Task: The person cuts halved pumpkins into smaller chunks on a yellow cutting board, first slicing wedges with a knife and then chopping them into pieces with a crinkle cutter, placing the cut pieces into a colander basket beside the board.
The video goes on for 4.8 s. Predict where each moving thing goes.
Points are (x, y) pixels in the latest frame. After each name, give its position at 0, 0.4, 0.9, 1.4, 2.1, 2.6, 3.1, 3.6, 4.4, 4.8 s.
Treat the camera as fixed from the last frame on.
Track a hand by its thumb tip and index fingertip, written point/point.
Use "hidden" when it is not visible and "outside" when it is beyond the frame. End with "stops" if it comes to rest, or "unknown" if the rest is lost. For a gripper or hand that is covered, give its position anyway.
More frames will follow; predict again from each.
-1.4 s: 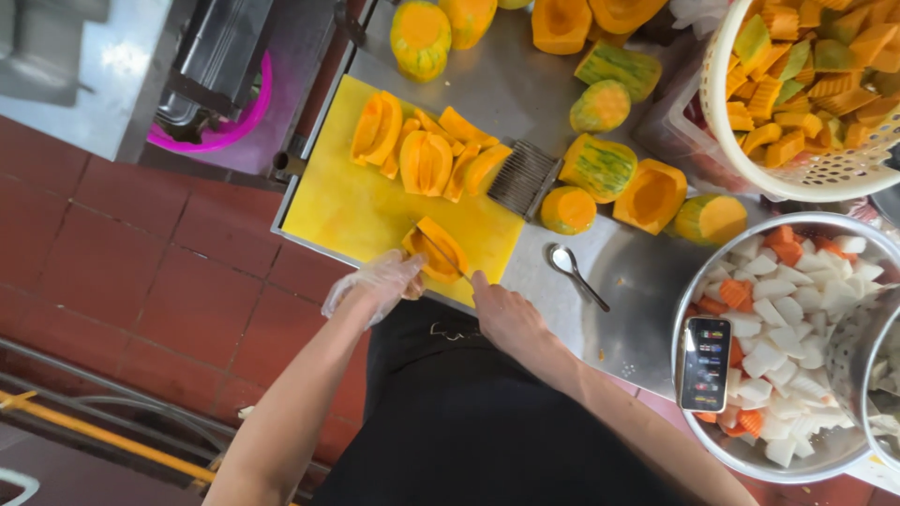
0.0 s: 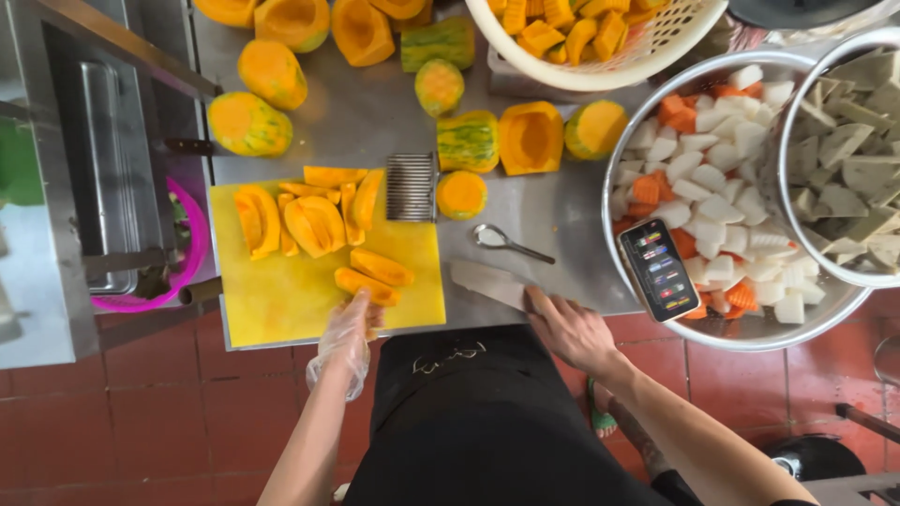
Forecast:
knife with black handle: (509, 290) (542, 276) hidden hidden (574, 255) stops
metal crinkle cutter: (411, 187) (411, 187) (414, 176) (409, 169) (408, 274) (409, 275) (374, 268) (373, 268) (359, 276) (366, 282)
orange pumpkin wedge: (366, 287) (381, 283) (398, 268) (382, 275) (361, 285) (361, 260) (368, 275) (360, 278) (368, 278) (366, 284)
left hand: (365, 291)/(377, 301) (387, 307)/(389, 309) (403, 287)/(378, 264) unknown
right hand: (530, 319)/(532, 290) (556, 302)/(554, 269) (436, 214)/(424, 182) (431, 189)/(431, 171) (422, 285)/(436, 264) (425, 291)/(422, 279) (390, 286)/(393, 277) (391, 287)/(391, 273) (372, 296)/(375, 289) (380, 301)/(383, 295)

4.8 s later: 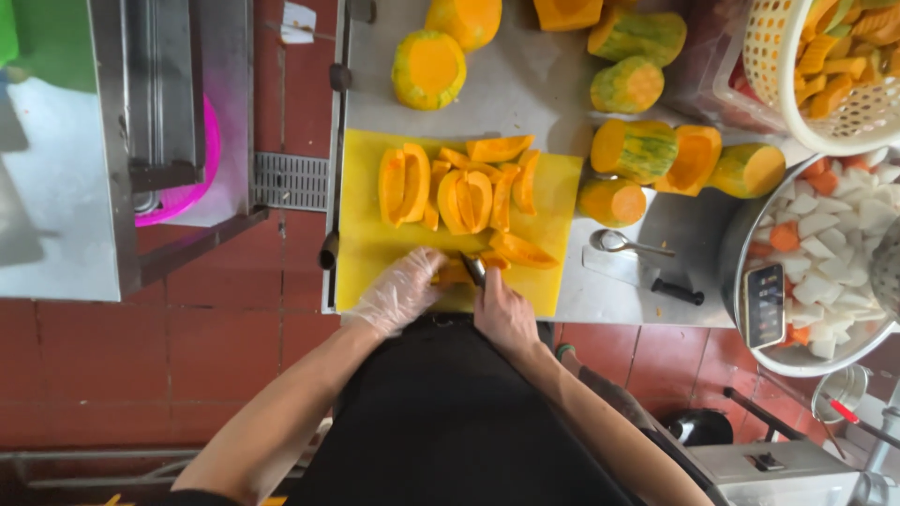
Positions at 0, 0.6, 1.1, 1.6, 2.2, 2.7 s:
metal crinkle cutter: (472, 270) (451, 269) (469, 279) (506, 293) (679, 248) (632, 294)
orange pumpkin wedge: (461, 268) (463, 258) (446, 270) (487, 277) (736, 217) hidden
left hand: (437, 290)/(441, 260) (423, 283)/(430, 268) (439, 290)/(441, 252) (493, 300)/(496, 268) (744, 239)/(762, 199) (618, 219)/(626, 210)
right hand: (478, 292)/(486, 287) (458, 289)/(466, 282) (471, 296)/(485, 287) (498, 304)/(502, 286) (673, 244)/(672, 217) (638, 294)/(637, 283)

